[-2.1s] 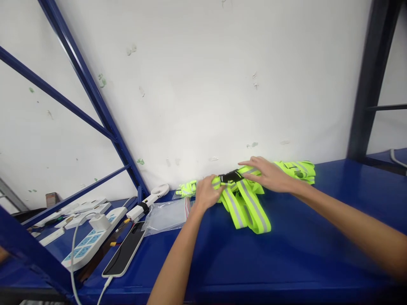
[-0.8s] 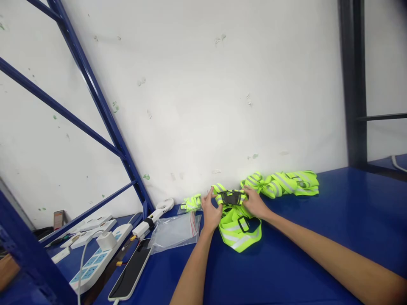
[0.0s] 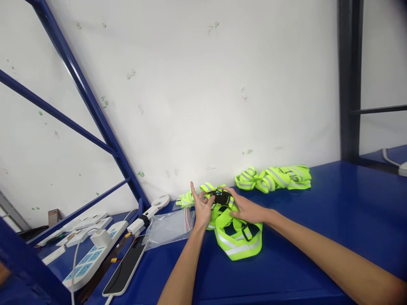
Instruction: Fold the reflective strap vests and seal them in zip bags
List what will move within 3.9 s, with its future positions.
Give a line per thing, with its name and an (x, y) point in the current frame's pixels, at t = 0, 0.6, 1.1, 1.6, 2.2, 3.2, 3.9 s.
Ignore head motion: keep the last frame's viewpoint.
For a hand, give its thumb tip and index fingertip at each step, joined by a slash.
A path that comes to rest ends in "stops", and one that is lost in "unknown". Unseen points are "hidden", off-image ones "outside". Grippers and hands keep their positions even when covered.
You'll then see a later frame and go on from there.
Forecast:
neon yellow reflective strap vest: (234, 227) (229, 227) (226, 225) (228, 227) (224, 217) (225, 217) (229, 212)
left hand: (214, 195)/(195, 183) (226, 200)/(223, 194) (218, 194)/(216, 192) (216, 193)/(217, 185) (217, 194)/(211, 183) (222, 203)/(220, 190) (227, 208)/(229, 200)
right hand: (230, 211)/(220, 188) (239, 193)/(233, 181) (229, 187)/(224, 187) (234, 193)/(230, 194) (228, 198)/(224, 189) (227, 203)/(221, 185) (229, 197)/(224, 187)

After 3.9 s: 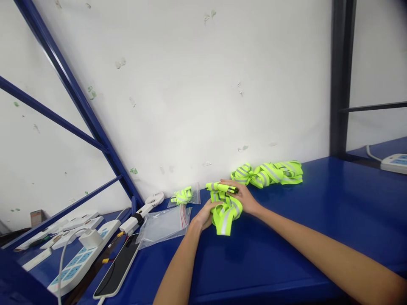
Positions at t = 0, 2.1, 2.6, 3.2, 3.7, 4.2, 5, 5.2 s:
neon yellow reflective strap vest: (225, 208) (216, 206) (216, 210) (225, 198) (227, 200) (226, 200) (224, 198) (227, 198)
right hand: (225, 192)/(220, 183) (223, 203)/(222, 185) (223, 208)/(218, 187) (232, 192)/(228, 186) (228, 189)/(230, 181) (228, 184)/(228, 182) (223, 188)/(229, 167) (224, 188)/(224, 174)

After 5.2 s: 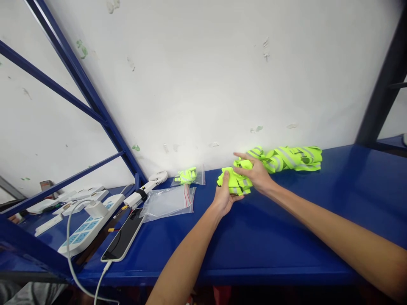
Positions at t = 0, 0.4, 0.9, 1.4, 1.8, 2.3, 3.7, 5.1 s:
neon yellow reflective strap vest: (235, 180) (234, 181) (234, 182) (235, 181) (235, 180) (237, 181) (236, 185) (238, 198)
clear zip bag: (168, 203) (168, 203) (168, 203) (168, 203) (168, 203) (168, 203) (167, 200) (213, 182)
left hand: (227, 172)/(235, 176) (228, 172)/(235, 178) (226, 172)/(232, 177) (224, 172)/(232, 179) (232, 176)/(226, 178) (233, 175)/(229, 176) (180, 180)/(181, 187) (220, 178)/(229, 181)
right hand: (233, 169)/(233, 155) (233, 176)/(228, 170) (239, 198)/(231, 175) (237, 189)/(235, 172) (237, 176)/(239, 170) (236, 173)/(243, 171) (236, 177)/(241, 173) (229, 190)/(229, 189)

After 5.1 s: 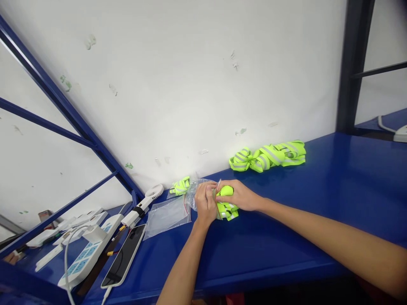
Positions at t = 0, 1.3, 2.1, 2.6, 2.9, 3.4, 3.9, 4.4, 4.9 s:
neon yellow reflective strap vest: (226, 205) (223, 197) (228, 184) (231, 225) (233, 219) (232, 204) (232, 197) (235, 182) (229, 181)
clear zip bag: (200, 193) (202, 188) (206, 188) (204, 189) (208, 190) (204, 192) (200, 187) (191, 182) (196, 189)
left hand: (208, 187)/(218, 188) (212, 194)/(215, 200) (217, 192)/(218, 200) (206, 189)/(206, 201) (211, 191)/(211, 203) (202, 189)/(208, 193) (228, 209)/(219, 185) (209, 191)/(201, 177) (220, 195)/(211, 178)
right hand: (217, 198)/(218, 197) (219, 197)/(216, 193) (232, 169)/(231, 167) (224, 214)/(206, 191) (225, 209)/(209, 189) (225, 195)/(222, 191) (226, 191)/(224, 186) (235, 168)/(233, 166) (231, 168)/(231, 166)

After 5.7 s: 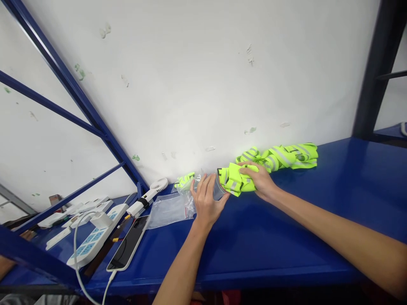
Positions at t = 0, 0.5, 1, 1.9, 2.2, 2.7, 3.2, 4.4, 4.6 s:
neon yellow reflective strap vest: (237, 179) (236, 184) (235, 189) (233, 190) (234, 191) (234, 192) (237, 191) (230, 189) (229, 191)
clear zip bag: (203, 190) (201, 195) (204, 199) (202, 199) (203, 199) (202, 200) (205, 197) (204, 191) (206, 192)
left hand: (227, 191)/(216, 175) (230, 196)/(213, 174) (240, 204)/(224, 178) (237, 200)/(222, 181) (237, 201)/(223, 181) (235, 201)/(226, 181) (237, 200)/(232, 179) (228, 199)/(222, 179) (232, 202)/(224, 180)
right hand: (239, 170)/(238, 165) (240, 174)/(239, 171) (236, 181)/(234, 178) (232, 186)/(228, 181) (233, 187)/(230, 184) (228, 185)/(229, 185) (231, 185)/(231, 184) (229, 192)/(232, 187) (227, 192)/(229, 189)

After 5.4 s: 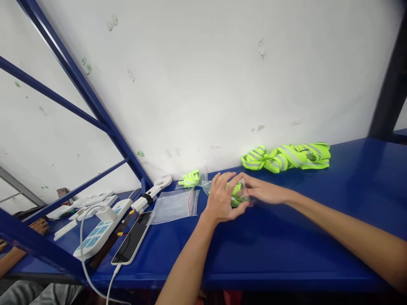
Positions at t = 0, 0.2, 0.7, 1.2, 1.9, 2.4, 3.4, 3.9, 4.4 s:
neon yellow reflective strap vest: (234, 194) (233, 198) (222, 190) (220, 195) stops
left hand: (247, 203)/(241, 177) (233, 188)/(234, 177) (239, 176)/(237, 179) (233, 177)/(232, 179) (237, 180)/(237, 176) (234, 179)/(236, 170) (235, 177)/(234, 175) (233, 174)/(233, 177) (233, 173)/(235, 176)
right hand: (239, 193)/(237, 193) (241, 198)/(240, 198) (242, 184)/(239, 185) (237, 185)/(239, 181) (239, 184)/(241, 191) (239, 185)/(244, 193) (239, 185)/(242, 192) (240, 185)/(241, 192) (238, 183)/(240, 188)

